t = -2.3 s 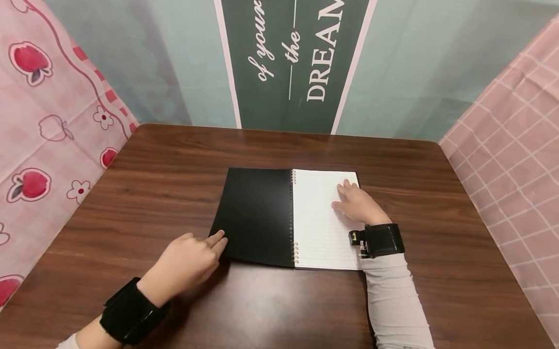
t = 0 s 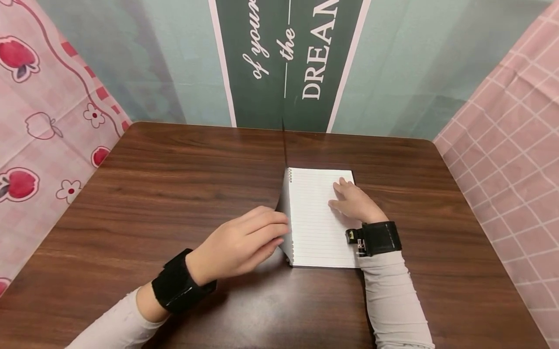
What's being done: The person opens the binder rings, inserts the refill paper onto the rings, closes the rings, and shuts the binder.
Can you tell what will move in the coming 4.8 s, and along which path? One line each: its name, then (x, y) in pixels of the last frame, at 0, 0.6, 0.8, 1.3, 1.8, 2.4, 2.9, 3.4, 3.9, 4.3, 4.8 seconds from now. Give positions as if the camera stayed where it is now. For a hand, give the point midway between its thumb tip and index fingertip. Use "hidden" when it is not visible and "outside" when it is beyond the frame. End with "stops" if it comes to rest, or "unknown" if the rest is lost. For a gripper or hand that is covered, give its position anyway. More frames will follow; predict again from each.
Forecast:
black ring binder front cover: (284, 189) (300, 186) (303, 186) (311, 188) (318, 191) (324, 194) (327, 196) (329, 201) (331, 206) (331, 210) (329, 215)
left hand: (291, 238) (315, 237) (319, 238) (331, 235) (344, 236) (359, 240) (364, 242) (372, 249) (377, 260) (381, 267) (385, 268)

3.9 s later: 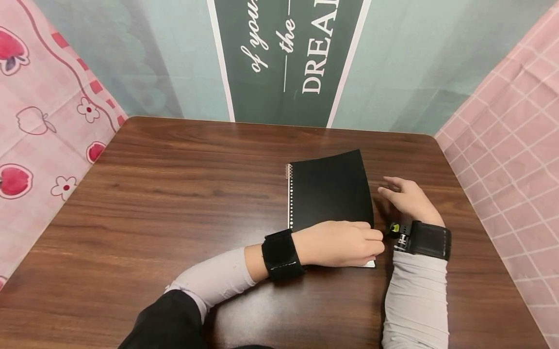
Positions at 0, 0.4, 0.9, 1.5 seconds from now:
left hand: (378, 258) (382, 265) (386, 266) (387, 277)
right hand: (390, 182) (396, 184) (404, 184) (410, 184)

